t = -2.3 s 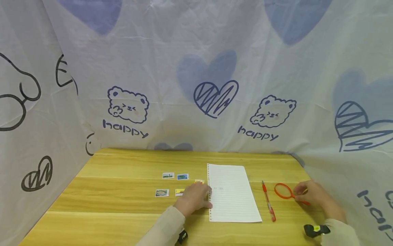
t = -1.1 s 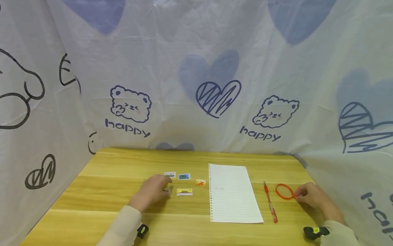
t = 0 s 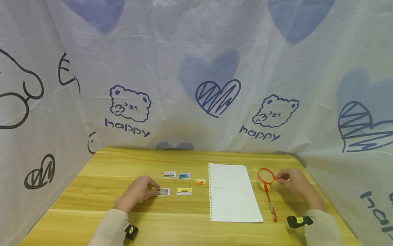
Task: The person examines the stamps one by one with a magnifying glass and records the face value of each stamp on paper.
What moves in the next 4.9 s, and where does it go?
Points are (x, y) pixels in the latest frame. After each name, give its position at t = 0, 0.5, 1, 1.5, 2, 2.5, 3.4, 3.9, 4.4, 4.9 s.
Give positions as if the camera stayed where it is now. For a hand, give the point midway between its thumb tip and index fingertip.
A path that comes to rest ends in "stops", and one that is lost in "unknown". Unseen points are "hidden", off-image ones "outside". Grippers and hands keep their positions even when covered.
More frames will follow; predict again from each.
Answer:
red magnifying glass: (273, 178) (253, 173) (237, 172) (221, 173) (208, 176) (201, 178) (181, 184) (177, 186) stops
right hand: (271, 178) (252, 173) (237, 170) (222, 171) (210, 174) (203, 176) (184, 182) (180, 184) stops

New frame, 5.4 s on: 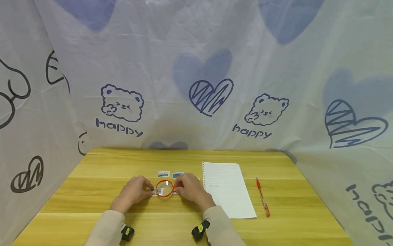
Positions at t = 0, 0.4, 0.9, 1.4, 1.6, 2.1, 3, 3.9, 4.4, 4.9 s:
red magnifying glass: (172, 188) (176, 183) (200, 179) (224, 175) (231, 176) (251, 177) (277, 178) (286, 185) (288, 189) (287, 189)
right hand: (175, 185) (179, 181) (202, 177) (225, 174) (232, 175) (250, 176) (274, 179) (283, 185) stops

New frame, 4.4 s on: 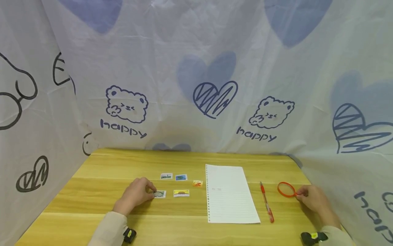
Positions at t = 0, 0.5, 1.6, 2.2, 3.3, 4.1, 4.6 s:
red pen: (267, 202) (267, 202) (267, 202) (267, 202) (262, 202) (263, 183) (256, 169)
left hand: (156, 190) (157, 190) (160, 184) (195, 190) (208, 202) stops
right hand: (290, 192) (289, 193) (279, 184) (260, 185) (256, 188) (253, 177) (244, 175)

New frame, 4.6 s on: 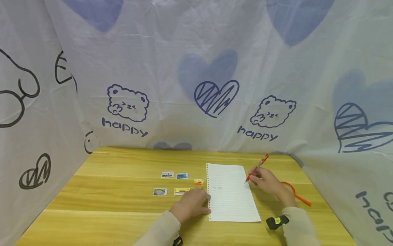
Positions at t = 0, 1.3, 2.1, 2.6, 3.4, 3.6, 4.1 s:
red pen: (257, 168) (247, 171) (241, 174) stops
right hand: (245, 174) (230, 174) (225, 180) stops

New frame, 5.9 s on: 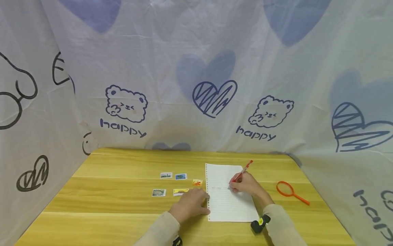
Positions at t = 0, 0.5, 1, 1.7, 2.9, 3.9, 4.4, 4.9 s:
red pen: (241, 174) (244, 173) (248, 181) (260, 188) (268, 195) (267, 200) stops
left hand: (208, 201) (208, 202) (208, 202) (208, 202) (208, 202) (207, 202) (207, 203) (200, 189)
right hand: (228, 181) (229, 176) (236, 174) (249, 175) (258, 180) (259, 184) (259, 184) (264, 177)

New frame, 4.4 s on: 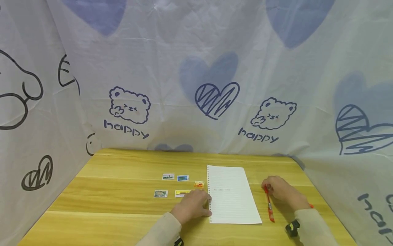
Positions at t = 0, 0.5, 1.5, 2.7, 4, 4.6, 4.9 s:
red magnifying glass: (295, 195) (295, 195) (295, 195) (283, 183) (233, 173) (222, 171) (217, 171)
left hand: (209, 204) (202, 190) (181, 175) stops
right hand: (261, 186) (266, 179) (288, 186) (281, 183) (234, 171) (224, 171) (219, 170)

